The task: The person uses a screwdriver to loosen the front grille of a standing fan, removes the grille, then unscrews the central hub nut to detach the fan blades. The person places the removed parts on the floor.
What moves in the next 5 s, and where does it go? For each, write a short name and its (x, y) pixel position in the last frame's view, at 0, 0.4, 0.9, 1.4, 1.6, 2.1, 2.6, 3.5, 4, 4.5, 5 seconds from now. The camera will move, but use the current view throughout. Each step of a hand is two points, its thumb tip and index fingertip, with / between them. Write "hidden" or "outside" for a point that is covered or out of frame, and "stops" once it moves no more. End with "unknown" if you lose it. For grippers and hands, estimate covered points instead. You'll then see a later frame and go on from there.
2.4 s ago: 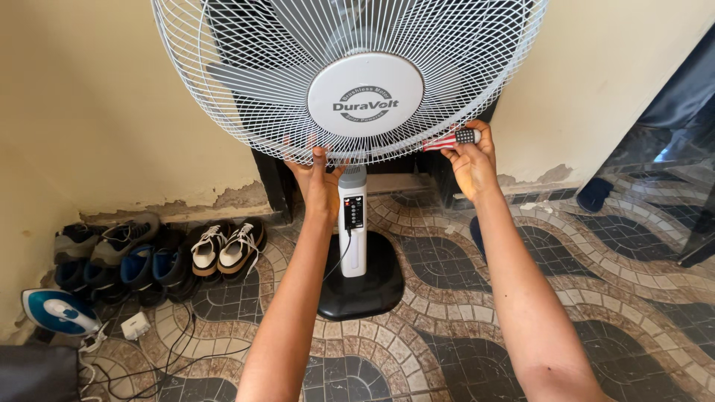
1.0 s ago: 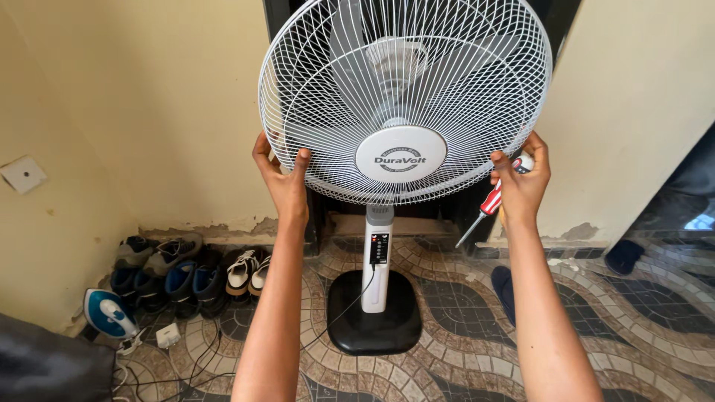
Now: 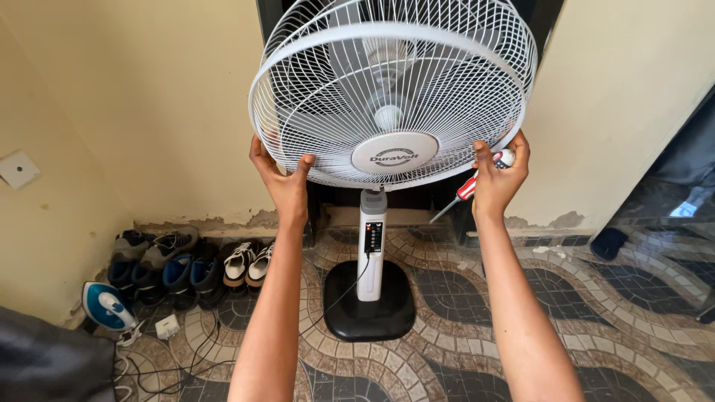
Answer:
white wire front fan grille: (393, 136) (385, 166) (398, 190) (405, 189) (425, 217) (437, 295) (451, 304) (456, 335) (457, 342) (457, 342) (468, 356)
flag-patterned screwdriver: (469, 186) (485, 208) (538, 234) (556, 252) (576, 264) (579, 319) (567, 319) (536, 348) (537, 359) (537, 369) (565, 398)
left hand: (315, 156)/(260, 133) (308, 184)/(265, 165) (318, 204)/(275, 173) (321, 212)/(277, 179) (328, 242)/(296, 210) (345, 297)/(339, 254) (368, 299)/(364, 274) (395, 317)/(392, 308) (401, 321)/(397, 314) (402, 322)/(399, 311) (410, 335)/(406, 324)
right hand: (476, 141)/(503, 131) (496, 157)/(518, 142) (519, 189)/(518, 172) (530, 213)/(529, 210) (547, 229)/(543, 221) (554, 298)/(559, 286) (544, 324)/(551, 308) (535, 362)/(523, 339) (527, 375)/(518, 346) (538, 388)/(520, 347) (545, 371)/(544, 359)

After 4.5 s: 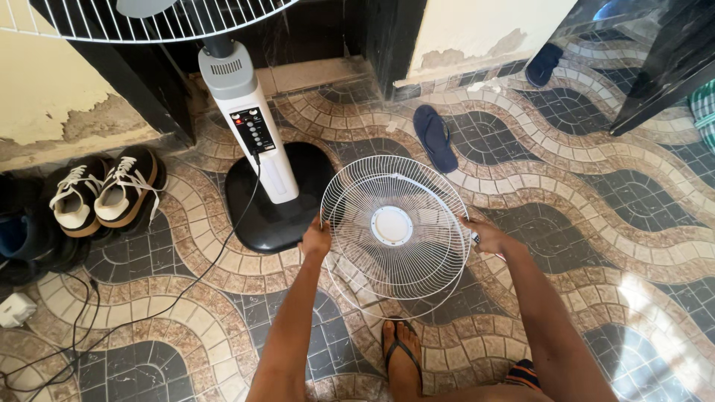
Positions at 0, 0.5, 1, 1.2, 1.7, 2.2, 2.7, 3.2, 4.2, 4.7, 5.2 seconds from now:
white wire front fan grille: (392, 229) (405, 240) (397, 237) (398, 240) (382, 262) stops
flag-patterned screwdriver: (477, 239) (504, 260) (489, 258) (474, 217) (364, 250) (267, 266) (271, 292) (279, 297) stops
thin black power cable: (177, 300) (177, 300) (177, 300) (177, 300) (177, 300) (177, 300) (177, 300) (177, 300) (177, 300) (53, 378) (25, 399)
left hand: (328, 223)/(322, 210) (339, 234)/(333, 222) (341, 244)/(328, 234) (335, 242)/(324, 231) (270, 251)/(264, 243) (228, 249)/(217, 241) (235, 250)/(227, 243) (225, 204)/(224, 205) (252, 152)/(256, 158) (268, 165)/(273, 165) (99, 248)/(97, 260)
right hand: (476, 251)/(458, 215) (483, 233)/(482, 220) (467, 233)/(469, 224) (464, 219)/(475, 203) (320, 215)/(340, 222) (278, 258)/(287, 254) (282, 304)/(284, 300) (271, 186)/(266, 182) (296, 152)/(289, 146) (303, 155)/(293, 148) (289, 166)/(285, 156)

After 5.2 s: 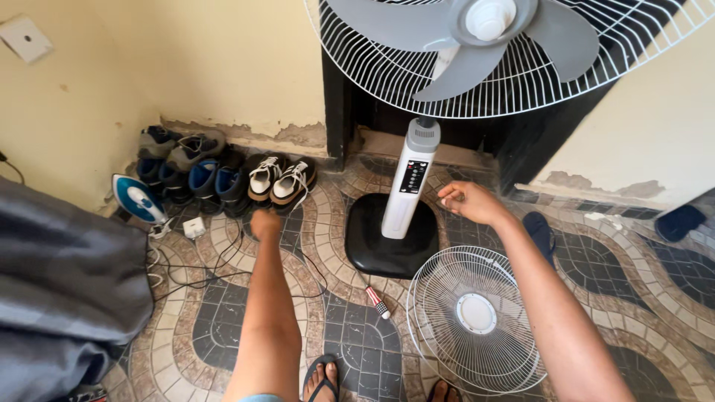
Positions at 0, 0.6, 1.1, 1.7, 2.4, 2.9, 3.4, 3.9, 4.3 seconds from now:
white hub nut: (490, 18) (490, 18) (490, 18) (486, 36) (479, 39) (474, 32) (479, 31) stops
thin black power cable: (235, 274) (304, 330) stops
left hand: (273, 210)/(267, 217) (296, 143)/(278, 119) (426, 37)/outside (461, 49)/(443, 11) (462, 58)/(442, 25) (455, 60)/(436, 32) (467, 16)/outside (455, 15)/outside (453, 37)/outside
right hand: (444, 204)/(441, 197) (440, 184)/(436, 174) (506, 74)/(529, 42) (483, 51)/(492, 27) (474, 44)/(505, 36) (472, 24)/(497, 38) (483, 64)/(479, 32) (471, 51)/(503, 26) (480, 58)/(495, 32)

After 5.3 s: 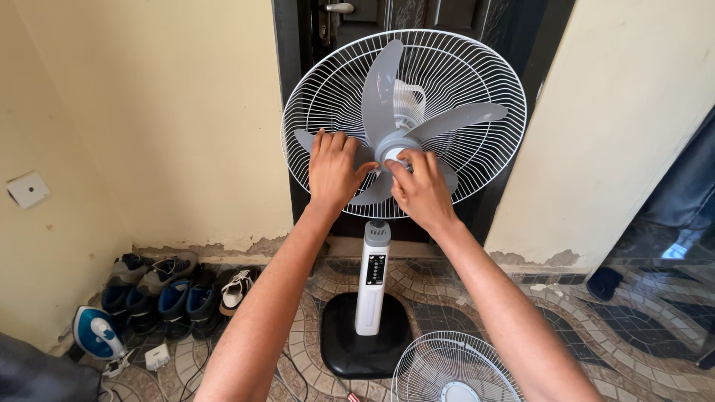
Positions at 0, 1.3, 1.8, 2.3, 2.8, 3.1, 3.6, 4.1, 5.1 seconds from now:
left hand: (375, 164)/(355, 147) (375, 164)/(358, 145) (374, 165)/(358, 145) (373, 165)/(358, 144) (373, 166)/(357, 145) (370, 167)/(356, 145) (352, 157)/(346, 151) (376, 171)/(358, 147) (376, 165)/(361, 146)
right hand: (395, 177)/(395, 161) (394, 172)/(398, 157) (395, 177)/(394, 161) (394, 175)/(392, 161) (391, 162)/(409, 155) (389, 172)/(396, 158) (391, 181)/(390, 165) (381, 177)/(407, 156) (384, 174)/(405, 160)

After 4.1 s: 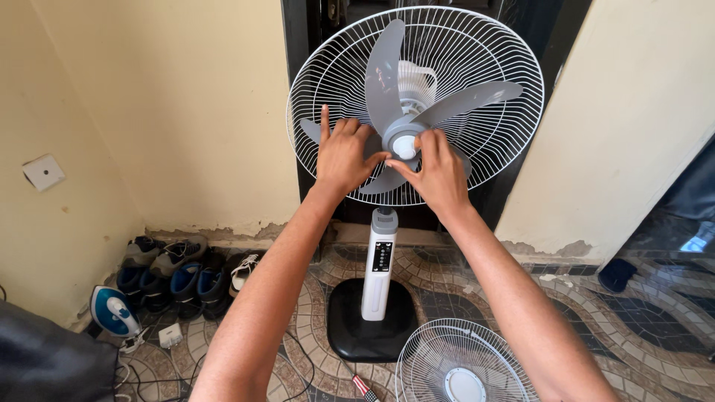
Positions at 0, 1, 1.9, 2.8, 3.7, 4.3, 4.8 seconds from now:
right hand: (392, 163)/(419, 142) (395, 159)/(417, 146) (394, 158)/(423, 145) (404, 163)/(407, 150) (396, 146)/(416, 137) (397, 154)/(416, 142) (394, 159)/(400, 151)

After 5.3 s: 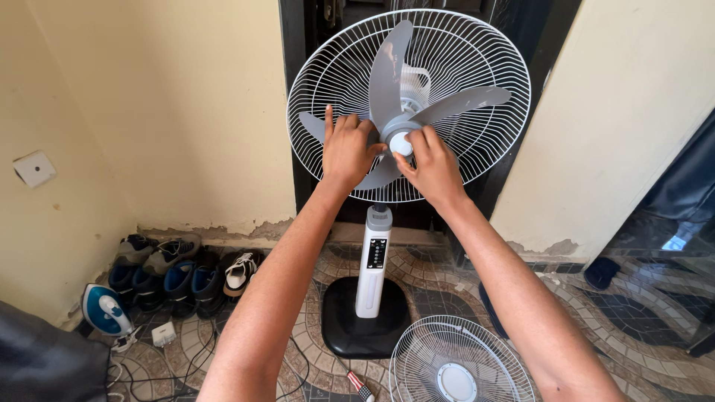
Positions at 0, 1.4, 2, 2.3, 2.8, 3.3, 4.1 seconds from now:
white hub nut: (401, 144) (403, 142) (401, 144) (403, 145) (405, 144) (412, 145) (423, 265)
grey five-blade fan rotor: (400, 131) (401, 130) (402, 131) (402, 131) (403, 131) (404, 130) (387, 193)
left hand: (383, 148)/(371, 127) (386, 149)/(372, 127) (384, 148)/(373, 128) (383, 148)/(374, 128) (386, 148)/(374, 129) (386, 146)/(373, 127) (393, 262)/(400, 259)
right hand: (397, 156)/(411, 141) (391, 149)/(417, 148) (404, 160)/(403, 143) (387, 149)/(420, 147) (408, 167)/(400, 145) (399, 151)/(420, 142) (428, 270)/(425, 261)

